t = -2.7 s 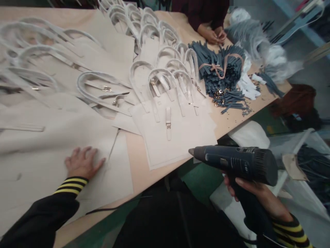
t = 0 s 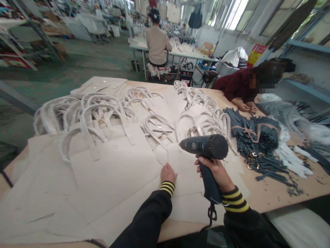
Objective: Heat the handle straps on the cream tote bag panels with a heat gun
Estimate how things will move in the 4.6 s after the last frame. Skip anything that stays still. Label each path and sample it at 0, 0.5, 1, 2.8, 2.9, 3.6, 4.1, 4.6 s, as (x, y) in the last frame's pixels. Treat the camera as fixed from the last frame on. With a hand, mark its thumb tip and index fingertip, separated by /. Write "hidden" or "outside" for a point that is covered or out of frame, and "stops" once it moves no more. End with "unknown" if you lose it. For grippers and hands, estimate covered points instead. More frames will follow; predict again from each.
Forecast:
dark blue heat gun: (205, 147) (226, 147) (243, 145) (285, 213) (276, 207) (225, 175) (245, 176) (254, 162)
cream tote panel with handle: (192, 167) (192, 168) (198, 178) (92, 177) (92, 175) (98, 181) stops
left hand: (175, 173)/(168, 164) (175, 167)/(172, 160) (174, 178)/(174, 174) (110, 161)/(102, 153) (118, 163)/(109, 154) (170, 188)/(165, 182) (170, 185)/(166, 183) (173, 184)/(172, 186)
right hand: (198, 157)/(197, 157) (217, 155)/(216, 157) (236, 153)/(234, 157) (292, 247)/(272, 225) (279, 237)/(259, 220) (221, 190)/(216, 186) (241, 193)/(234, 188) (244, 170)/(242, 174)

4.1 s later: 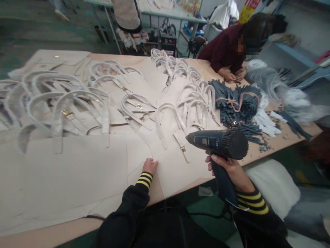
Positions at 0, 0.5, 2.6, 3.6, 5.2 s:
dark blue heat gun: (218, 143) (228, 129) (220, 138) (265, 144) hidden
cream tote panel with handle: (181, 157) (184, 157) hidden (87, 138) (87, 138)
cream tote panel with handle: hidden hidden (198, 151) (206, 155) (196, 158)
right hand: (212, 157)/(209, 154) (219, 138)/(218, 141) (219, 151)/(212, 148) (259, 155)/(251, 154) unknown

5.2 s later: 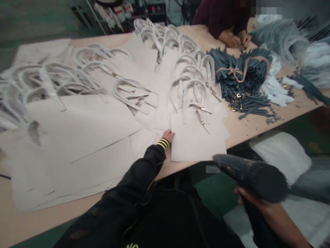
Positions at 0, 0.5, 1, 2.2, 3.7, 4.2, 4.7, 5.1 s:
dark blue heat gun: hidden hidden (192, 114) (246, 101) hidden hidden (222, 94) (198, 80)
cream tote panel with handle: (197, 136) (126, 139) (103, 122) stops
cream tote panel with handle: hidden (181, 127) (181, 127) (203, 123) (115, 169) (34, 149) (27, 131) (22, 129)
left hand: (177, 134)/(177, 136) (82, 114)/(90, 119) (143, 135)/(144, 132) (169, 134)/(169, 136) (98, 157)/(99, 156) outside (104, 140)/(93, 132) (84, 140)/(73, 134)

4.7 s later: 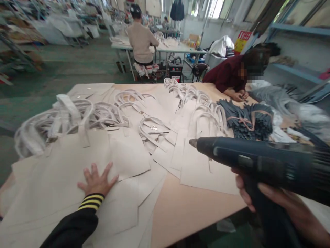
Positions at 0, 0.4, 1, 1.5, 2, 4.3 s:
dark blue heat gun: (266, 162) (229, 136) (238, 135) (256, 140) (263, 154) (220, 133)
cream tote panel with handle: (72, 172) (66, 169) (108, 169) (108, 169) (108, 169) hidden
cream tote panel with handle: (209, 169) (209, 169) (209, 169) (214, 163) (208, 179) (108, 170)
left hand: (116, 175)/(108, 164) (98, 173)/(88, 166) (125, 178)/(117, 171) (189, 162)/(183, 157) (179, 177)/(178, 181) (159, 157)/(163, 160)
right hand: (245, 175)/(231, 169) (224, 148)/(219, 148) (232, 147)/(229, 149) (249, 151)/(246, 154) (258, 167)/(256, 169) (215, 144)/(213, 145)

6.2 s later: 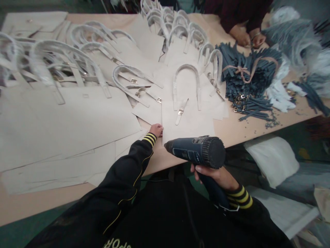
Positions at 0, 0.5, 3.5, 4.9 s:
dark blue heat gun: (196, 150) (255, 149) (251, 106) (176, 89)
cream tote panel with handle: (188, 125) (186, 121) (122, 138) (35, 110)
left hand: (163, 129)/(162, 128) (164, 122)/(163, 124) (168, 122)/(166, 117) (14, 67)/outside
right hand: (195, 167)/(192, 171) (245, 161)/(239, 158) (238, 121)/(228, 119) (172, 102)/(172, 105)

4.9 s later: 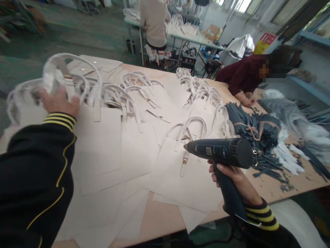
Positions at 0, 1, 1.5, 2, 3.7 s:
dark blue heat gun: (219, 151) (251, 164) (268, 180) (240, 232) (245, 177)
cream tote panel with handle: (85, 145) (92, 164) (92, 164) (92, 164) hidden
cream tote panel with handle: (185, 176) (183, 170) (188, 169) (194, 167) hidden
left hand: (83, 103)/(68, 95) (163, 172)/(157, 163) unknown
right hand: (217, 164)/(211, 162) (242, 175)/(238, 176) (268, 185)/(258, 187) outside (248, 195)/(233, 187)

